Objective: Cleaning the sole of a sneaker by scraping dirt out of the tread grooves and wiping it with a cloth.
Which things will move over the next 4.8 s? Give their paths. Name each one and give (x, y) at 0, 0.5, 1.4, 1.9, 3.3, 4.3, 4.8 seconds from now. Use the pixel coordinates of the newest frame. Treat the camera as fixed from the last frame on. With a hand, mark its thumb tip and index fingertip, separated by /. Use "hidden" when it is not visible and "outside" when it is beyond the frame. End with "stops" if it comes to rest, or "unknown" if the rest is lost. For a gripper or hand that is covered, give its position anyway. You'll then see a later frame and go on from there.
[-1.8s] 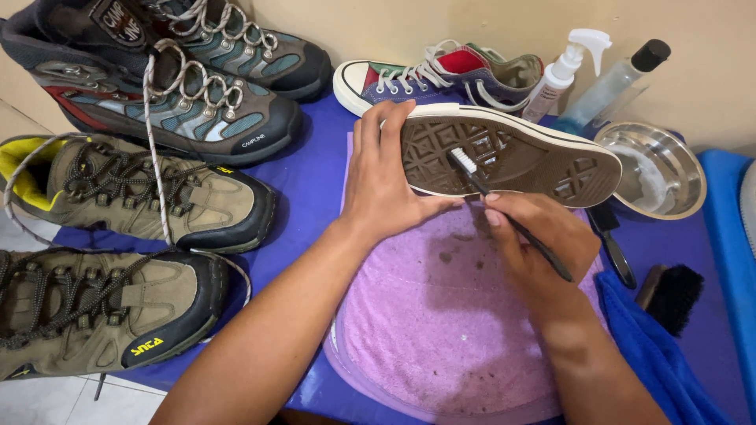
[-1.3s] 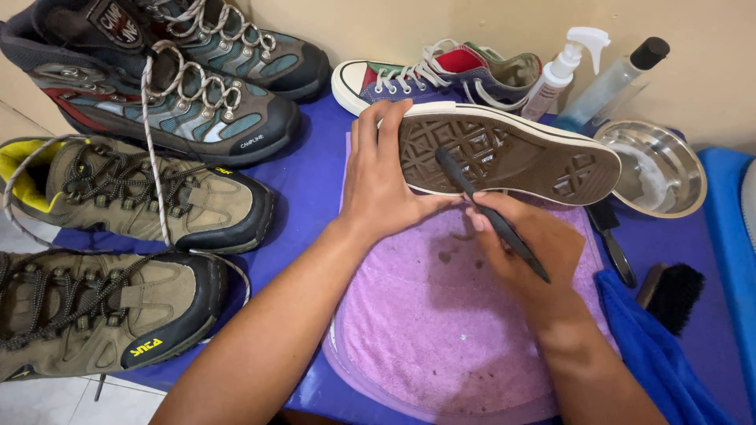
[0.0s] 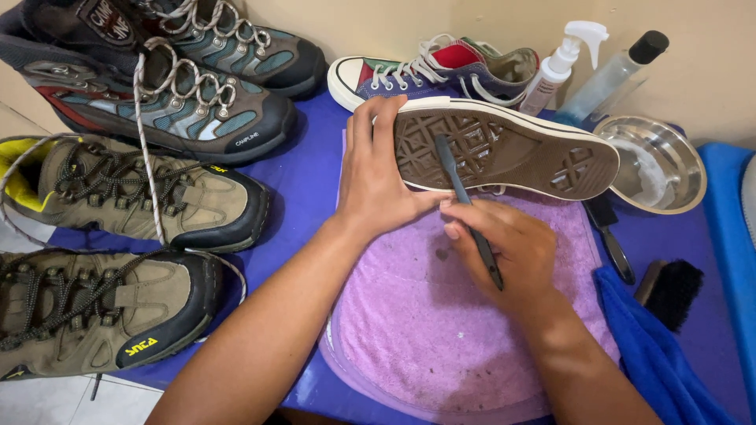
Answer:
dark gray toothbrush: (468, 211) (453, 203) (460, 207) (461, 213) (520, 212) (485, 244) (458, 235)
left hand: (453, 193)/(405, 95) (439, 189)/(405, 93) (442, 194)/(404, 95) (441, 191)/(404, 94) (465, 204)/(396, 87) (469, 195)/(399, 98) (471, 204)/(397, 98)
right hand: (447, 223)/(444, 207) (454, 222)/(439, 201) (449, 224)/(438, 197) (450, 224)/(445, 201) (520, 217)/(518, 200) (481, 249)/(474, 237) (458, 239)/(446, 230)

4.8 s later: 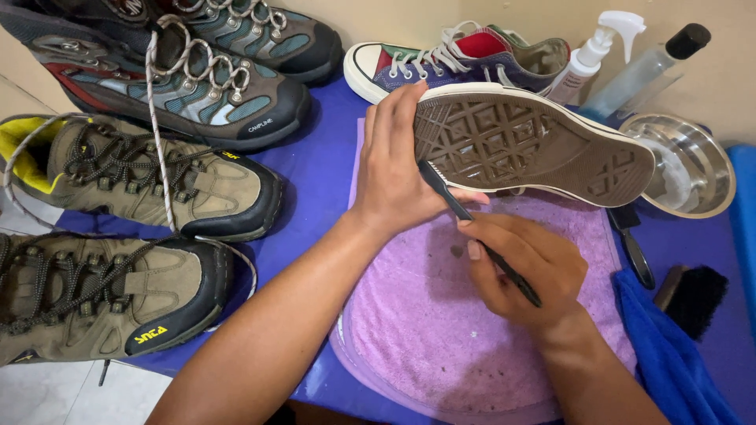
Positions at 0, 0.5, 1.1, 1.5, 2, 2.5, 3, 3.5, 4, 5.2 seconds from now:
dark gray toothbrush: (478, 233) (490, 228) (482, 222) (464, 228) (478, 223) (467, 230) (481, 231) (482, 231) (476, 218) (485, 219)
left hand: (491, 201)/(420, 87) (491, 193)/(423, 87) (490, 188)/(419, 86) (493, 198)/(420, 85) (489, 193)/(418, 87) (490, 193)/(419, 87) (491, 192)/(421, 88) (489, 190)/(421, 87) (490, 191)/(421, 87) (488, 183)/(423, 88)
right hand: (479, 237)/(467, 227) (488, 231)/(478, 223) (478, 231)/(471, 221) (458, 246)/(453, 228) (473, 241)/(467, 220) (459, 245)/(453, 224) (476, 244)/(468, 225) (475, 243)/(470, 227) (468, 237)/(464, 219) (477, 236)/(475, 215)

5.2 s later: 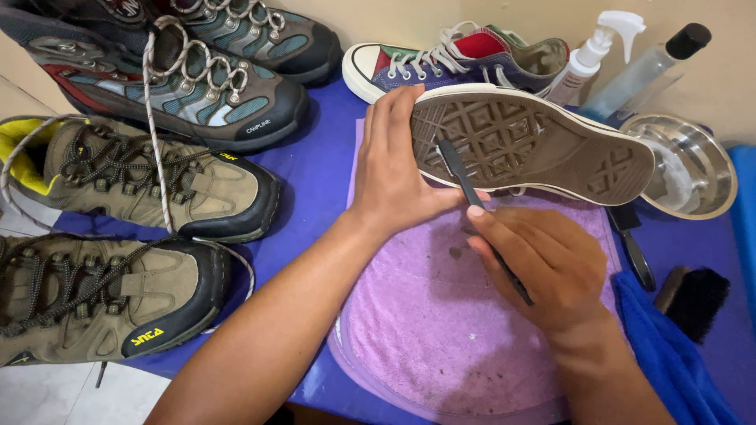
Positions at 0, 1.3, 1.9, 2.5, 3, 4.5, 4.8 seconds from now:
dark gray toothbrush: (483, 221) (479, 202) (490, 197) (480, 197) (482, 223) (467, 211) (476, 217)
right hand: (475, 238)/(473, 217) (475, 231)/(472, 200) (488, 223)/(481, 189) (476, 228)/(472, 192) (473, 249)/(473, 212) (457, 245)/(459, 207) (471, 243)/(465, 214)

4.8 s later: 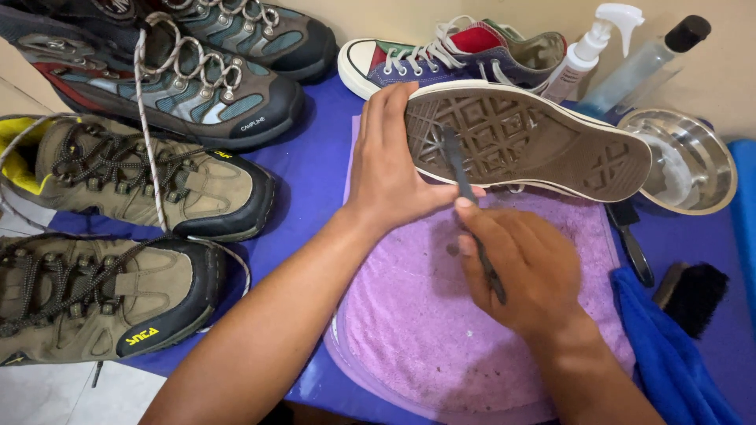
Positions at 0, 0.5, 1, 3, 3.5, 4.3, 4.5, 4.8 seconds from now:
sneaker with brown sole: (524, 139) (524, 141) (522, 137) (517, 138) (517, 138) (510, 141) (511, 147) (508, 147)
dark gray toothbrush: (471, 214) (482, 210) (555, 223) (545, 323) (545, 323) hidden hidden hidden
blue cloth: (665, 351) (665, 351) (665, 351) (692, 388) (537, 321) (506, 296) (496, 298) (495, 298)
left hand: (479, 184)/(414, 84) (465, 179)/(416, 87) (483, 189)/(412, 86) (479, 187)/(413, 84) (478, 190)/(415, 87) (478, 199)/(427, 86) stops
right hand: (467, 239)/(461, 211) (477, 232)/(469, 203) (562, 231)/(540, 209) (670, 406)/(689, 422) (567, 163)/(593, 142) (532, 125)/(547, 113) (500, 135)/(506, 128) (521, 134)/(524, 126)

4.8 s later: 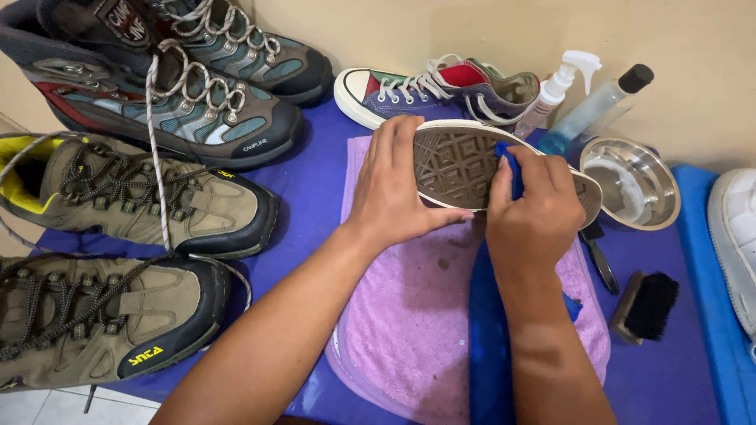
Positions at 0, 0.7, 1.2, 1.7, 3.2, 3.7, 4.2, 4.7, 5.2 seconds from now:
blue cloth: (490, 307) (491, 311) (497, 314) (493, 319) (505, 321) (504, 319) (507, 319) (505, 311) (498, 307)
right hand: (507, 160)/(509, 153) (499, 167)/(494, 158) (500, 177)/(502, 174) (484, 184)/(485, 181) (482, 196)/(479, 197) (493, 191)/(486, 188) (498, 196)/(491, 200) (498, 191)/(482, 188) (487, 184)/(477, 177)

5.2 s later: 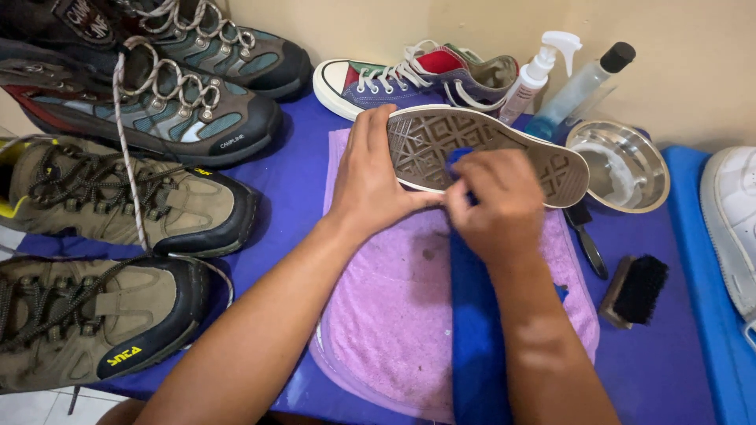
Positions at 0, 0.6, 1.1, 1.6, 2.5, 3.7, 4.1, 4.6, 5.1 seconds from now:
blue cloth: (476, 295) (473, 307) (473, 308) (475, 334) (477, 306) (480, 302) (483, 292) (489, 286) (488, 286)
right hand: (467, 171)/(455, 164) (446, 162)/(438, 131) (464, 162)/(470, 114) (465, 185)/(488, 143) (514, 156)/(540, 121) (476, 182)/(507, 147) (504, 168)/(497, 147) (521, 172)/(504, 144) (518, 169)/(500, 151)

